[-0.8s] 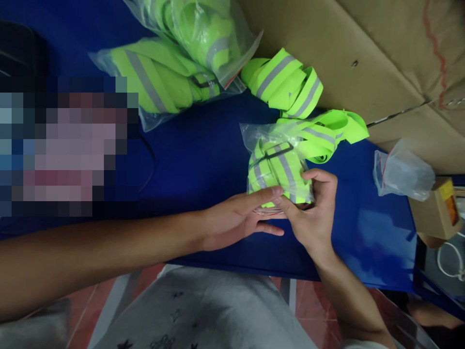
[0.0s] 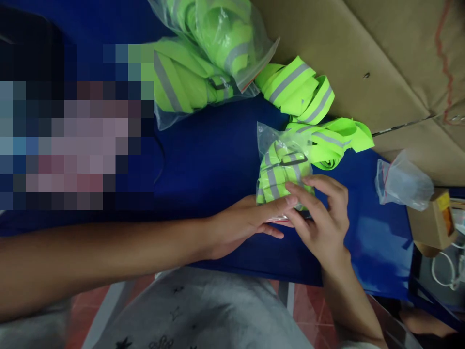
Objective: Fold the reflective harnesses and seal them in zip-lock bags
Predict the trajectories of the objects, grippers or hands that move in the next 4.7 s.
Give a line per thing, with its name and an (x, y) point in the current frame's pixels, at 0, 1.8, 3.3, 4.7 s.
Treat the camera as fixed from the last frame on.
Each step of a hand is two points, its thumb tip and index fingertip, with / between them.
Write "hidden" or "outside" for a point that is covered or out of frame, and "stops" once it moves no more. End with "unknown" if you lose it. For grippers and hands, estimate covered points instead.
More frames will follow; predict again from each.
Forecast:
clear zip-lock bag with folded neon harness: (283, 174) (291, 232) (278, 241) (263, 273)
left hand: (302, 197)/(307, 203) (315, 235)/(311, 189) (297, 212)/(298, 195) (301, 237)/(293, 247)
right hand: (283, 209)/(287, 188) (321, 198)/(290, 205) (317, 254)/(298, 211) (298, 229)/(288, 208)

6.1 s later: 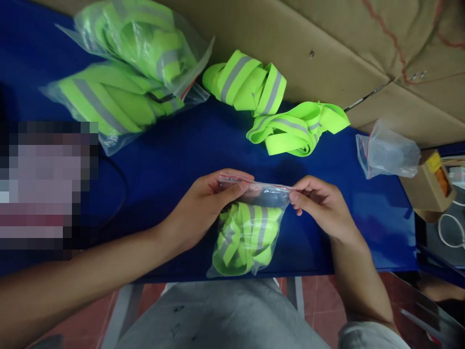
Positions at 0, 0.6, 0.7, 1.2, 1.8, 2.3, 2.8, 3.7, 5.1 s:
clear zip-lock bag with folded neon harness: (248, 231) (250, 234) (250, 234) (254, 242) (254, 248) (254, 250) (255, 252) (251, 256) (174, 133)
left hand: (254, 182)/(252, 182) (255, 183)/(257, 182) (256, 184)/(258, 183) (262, 193)/(265, 191) (263, 204)/(269, 191) (263, 205)/(267, 208) (260, 207)/(263, 209) (261, 209)/(264, 218) (159, 85)/outside
right hand: (287, 195)/(291, 198) (284, 191)/(288, 198) (283, 192)/(287, 197) (277, 203)/(281, 206) (274, 207)/(278, 209) (272, 210)/(274, 212) (273, 210)/(273, 211) (268, 214)/(271, 218) (295, 167)/(298, 142)

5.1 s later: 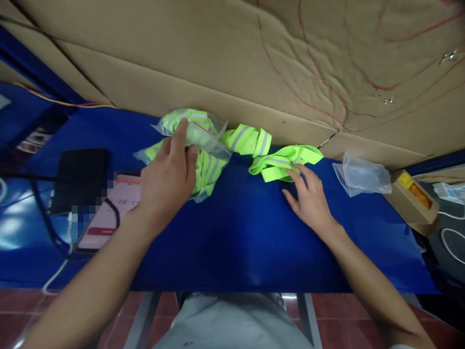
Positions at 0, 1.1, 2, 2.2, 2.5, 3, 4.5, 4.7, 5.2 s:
neon reflective harness with black buckle: (285, 162) (293, 205) (293, 195) (276, 203) (275, 223) (277, 218) (273, 213) (275, 216) (279, 210)
left hand: (204, 151)/(184, 121) (274, 231)/(273, 206) (247, 211)/(259, 210) (247, 210)/(256, 212) (256, 229)/(262, 215) (267, 206)/(269, 209) (258, 206)/(256, 185) (260, 203)/(266, 217) (267, 213)/(266, 234)
right hand: (286, 190)/(284, 172) (305, 192)/(286, 195) (336, 181)/(321, 172) (323, 184)/(310, 168) (279, 246)/(278, 194) (280, 248)/(271, 216) (270, 260)/(280, 211) (253, 246)/(273, 202) (265, 226)/(282, 191)

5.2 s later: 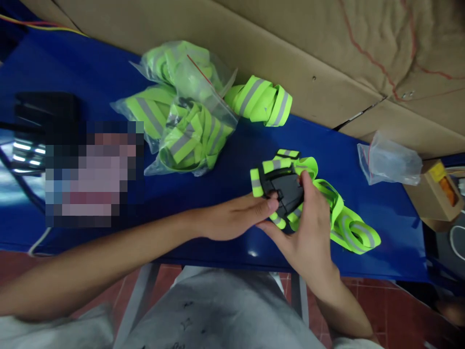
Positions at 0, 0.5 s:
neon reflective harness with black buckle: (302, 197) (314, 199)
left hand: (281, 196)/(274, 218) (271, 206)/(286, 191)
right hand: (274, 210)/(303, 171) (277, 218)/(284, 186)

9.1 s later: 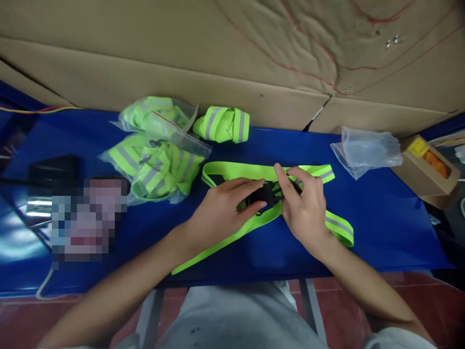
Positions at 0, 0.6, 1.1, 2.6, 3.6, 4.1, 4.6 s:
neon reflective harness with black buckle: (263, 202) (255, 206) (263, 206) (264, 206) (257, 168) (291, 152) (268, 172)
left hand: (262, 202)/(265, 183) (266, 207)/(270, 174) (278, 226)/(264, 172) (285, 201)/(287, 181) (286, 176)/(284, 171) (313, 195)/(315, 187) (295, 186)/(306, 188)
right hand: (291, 191)/(276, 163) (270, 228)/(272, 169) (287, 195)/(283, 198) (296, 221)/(299, 123) (270, 162)/(260, 88) (305, 107)/(307, 88) (276, 112)/(265, 104)

